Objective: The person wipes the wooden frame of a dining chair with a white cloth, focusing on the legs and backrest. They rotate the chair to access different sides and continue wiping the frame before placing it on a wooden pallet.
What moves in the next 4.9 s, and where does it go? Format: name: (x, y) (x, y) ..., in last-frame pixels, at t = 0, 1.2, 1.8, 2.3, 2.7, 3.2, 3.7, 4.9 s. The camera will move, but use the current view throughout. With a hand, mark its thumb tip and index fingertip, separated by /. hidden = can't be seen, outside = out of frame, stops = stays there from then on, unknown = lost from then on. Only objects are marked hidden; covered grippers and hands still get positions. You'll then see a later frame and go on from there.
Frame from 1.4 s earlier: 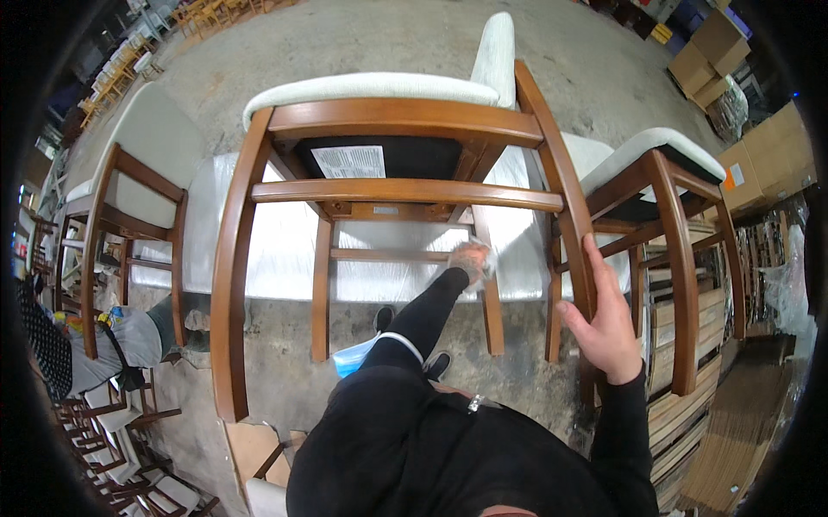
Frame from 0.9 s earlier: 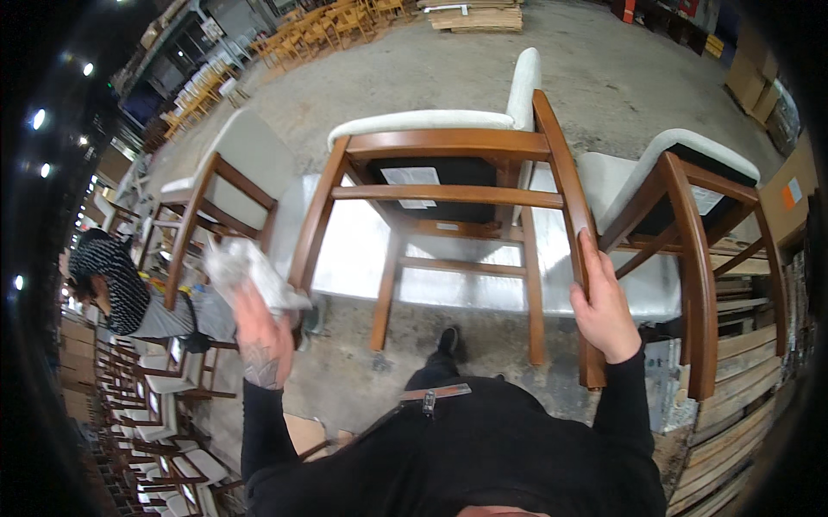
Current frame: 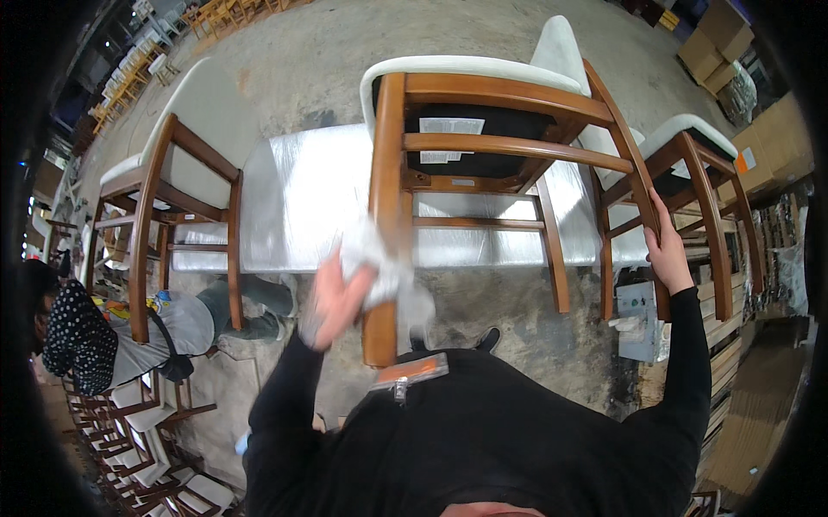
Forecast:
wooden dining chair with white upholstery: (485, 162) (492, 165) (567, 187) (569, 167) (561, 171) (559, 188) (566, 198) (566, 198)
white cloth: (382, 271) (393, 340) (526, 194) (527, 370) (512, 214) (433, 190) (485, 207) (485, 207)
left hand: (364, 265)/(363, 241) (410, 346)/(397, 318) (558, 215)/(571, 198) (544, 345)/(550, 332) (510, 237)/(521, 221) (457, 211)/(436, 185) (513, 272)/(502, 267) (683, 329)/(678, 330)
right hand: (651, 229)/(653, 186) (641, 231)/(647, 194) (637, 233)/(643, 193) (642, 243)/(648, 201) (641, 241)/(650, 199) (617, 237)/(632, 184) (635, 272)/(623, 248) (693, 369)/(700, 352)

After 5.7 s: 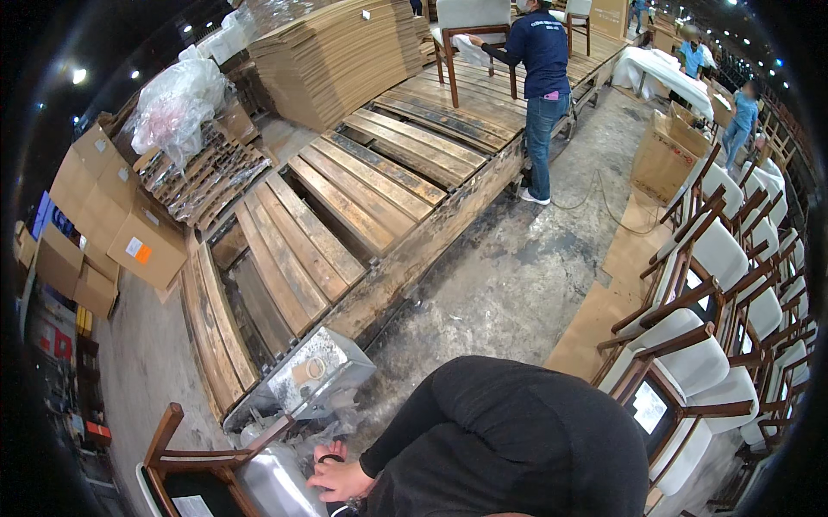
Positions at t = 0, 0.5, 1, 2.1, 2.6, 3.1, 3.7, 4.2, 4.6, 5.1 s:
left hand: (307, 427)/(313, 426) (310, 432)/(316, 431) (315, 446)/(321, 445) (320, 454)/(326, 452) (327, 459)/(333, 457) (334, 463)/(341, 461) (326, 463)/(334, 460) (321, 466)/(328, 465) (314, 451)/(322, 451) (287, 404)/(291, 396)
right hand: (325, 502)/(307, 487) (326, 503)/(307, 490) (335, 504)/(316, 494) (336, 509)/(318, 502) (337, 503)/(318, 496) (339, 508)/(320, 507) (344, 514)/(325, 512) (341, 510)/(322, 506) outside (322, 473)/(301, 473)

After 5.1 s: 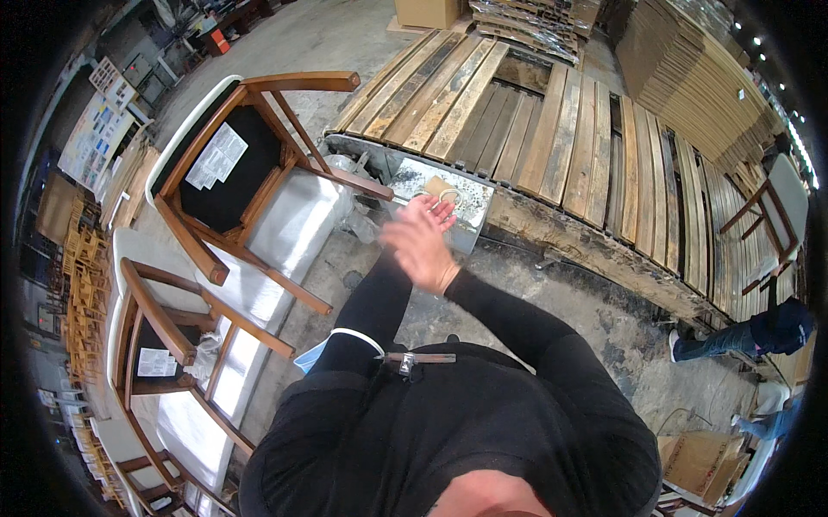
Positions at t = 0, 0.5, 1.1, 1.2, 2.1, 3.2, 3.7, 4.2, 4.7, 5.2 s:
wooden dining chair with white upholstery: (233, 174) (233, 174) (233, 174) (233, 174) (233, 169) (237, 179) (277, 193) (284, 200) (299, 222) (306, 227)
left hand: (424, 192)/(432, 192) (424, 214)/(431, 215) (217, 272)/(229, 259) (193, 269)/(211, 251) (198, 219)/(205, 222) (188, 239)/(198, 235) (283, 312)/(273, 304) (298, 339)/(310, 326) (219, 254)/(239, 265) (237, 264)/(253, 275)
right hand: (388, 267)/(376, 245) (450, 244)/(448, 220) (530, 354)/(533, 351) (517, 322)/(521, 318) (371, 216)/(368, 213) (290, 94)/(294, 89) (381, 133)/(374, 117) (422, 163)/(413, 145) (433, 178)/(423, 153) (426, 168)/(418, 147)

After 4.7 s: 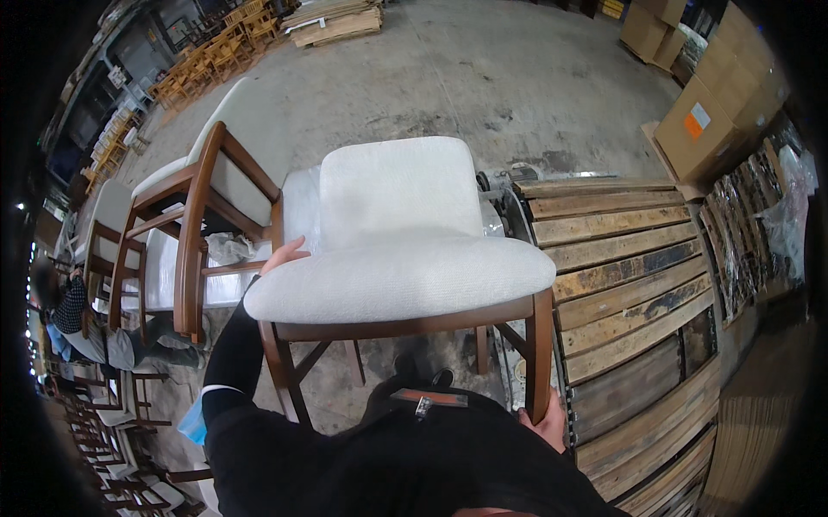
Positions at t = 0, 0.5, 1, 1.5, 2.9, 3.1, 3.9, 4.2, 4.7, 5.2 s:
wooden dining chair with white upholstery: (401, 271) (405, 269) (403, 215) (389, 194) (391, 183) (402, 177) (424, 185) (437, 192) (501, 217) (719, 275)
left hand: (299, 241)/(312, 259) (318, 239)/(323, 257) (283, 202)/(302, 213) (269, 134)/(286, 137) (354, 143)/(328, 137) (351, 147)/(331, 139) (333, 168)/(348, 175) (331, 172)/(345, 180) (345, 124)/(356, 128) (677, 100)/(673, 78)
right hand: (519, 412)/(542, 383) (523, 409)/(545, 378) (540, 334)/(553, 309) (535, 235)/(539, 219) (406, 339)/(410, 272) (428, 175)/(430, 182) (426, 131)/(442, 158) (470, 143)/(471, 167) (635, 201)/(614, 201) (728, 349)/(720, 338)

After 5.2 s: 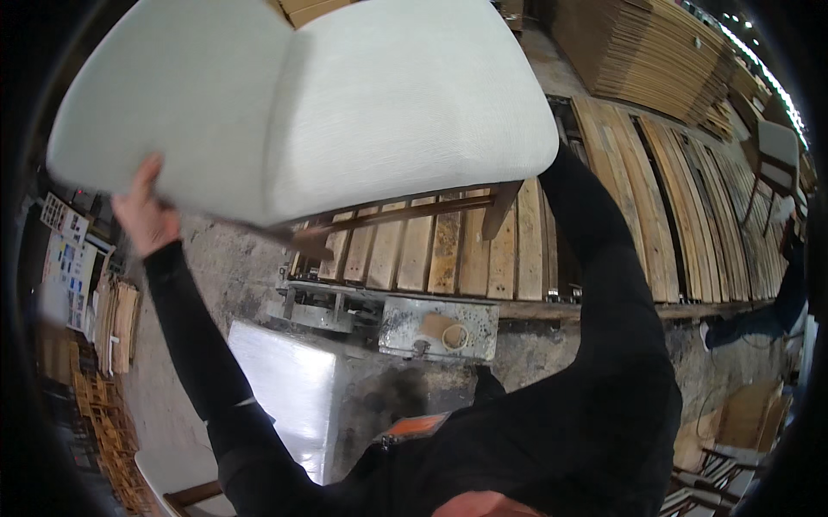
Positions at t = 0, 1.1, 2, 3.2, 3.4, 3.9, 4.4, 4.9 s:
wooden dining chair with white upholstery: (181, 489) (181, 489) outside (232, 445) (222, 441) (223, 445) (178, 464) (189, 463)
wooden dining chair with white upholstery: (349, 129) (425, 164) stops
white cloth: outside outside outside outside outside outside (290, 440) (224, 433)
left hand: (149, 167)/(140, 156) (393, 292)/(376, 287) unknown
right hand: (500, 99)/(485, 108) (532, 296)/(539, 291) outside (220, 372)/(225, 369) (215, 360)/(221, 359) (212, 371)/(202, 352) (270, 459)/(258, 448) (219, 495)/(202, 487)

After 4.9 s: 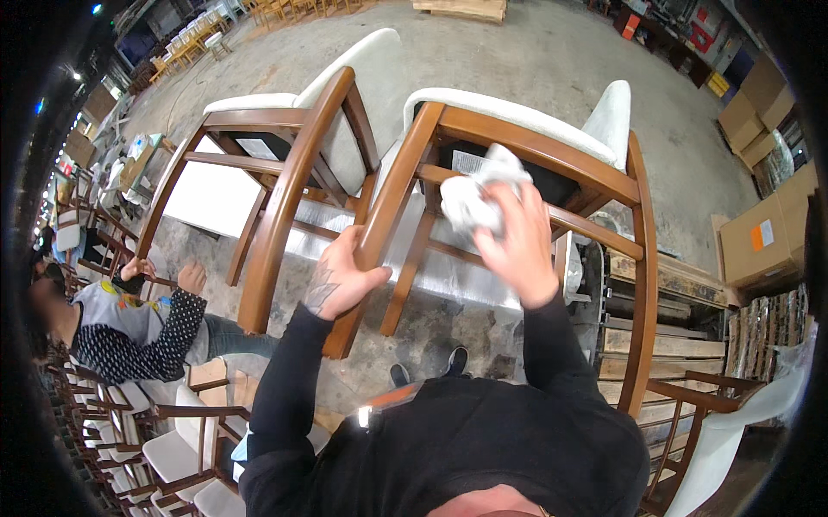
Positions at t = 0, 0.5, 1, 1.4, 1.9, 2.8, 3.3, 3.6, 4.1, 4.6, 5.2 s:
wooden dining chair with white upholstery: (505, 187) (498, 227) (510, 214) (494, 205) (520, 210) (503, 226) (551, 202) (551, 201) (530, 215) (525, 211) (513, 210)
white cloth: (481, 191) (595, 240) (457, 113) (627, 207) (492, 172) (635, 286) (625, 173) (621, 195) (617, 197) (631, 215) (436, 155)
left hand: (383, 270)/(361, 232) (380, 281)/(368, 229) (376, 283)/(363, 227) (377, 291)/(366, 238) (370, 289)/(369, 237) (374, 281)/(374, 234) (357, 296)/(350, 233) (357, 301)/(356, 242) (363, 295)/(351, 236) (367, 298)/(354, 239) (378, 292)/(367, 238)
right hand: (470, 236)/(481, 210) (600, 227)/(615, 212) (421, 129)/(428, 112) (607, 196)/(617, 188) (488, 202)/(502, 182) (639, 308)/(668, 296) (616, 136)/(635, 136) (620, 184)/(642, 167) (625, 199)/(629, 181) (642, 223)/(650, 205) (426, 178)/(454, 165)

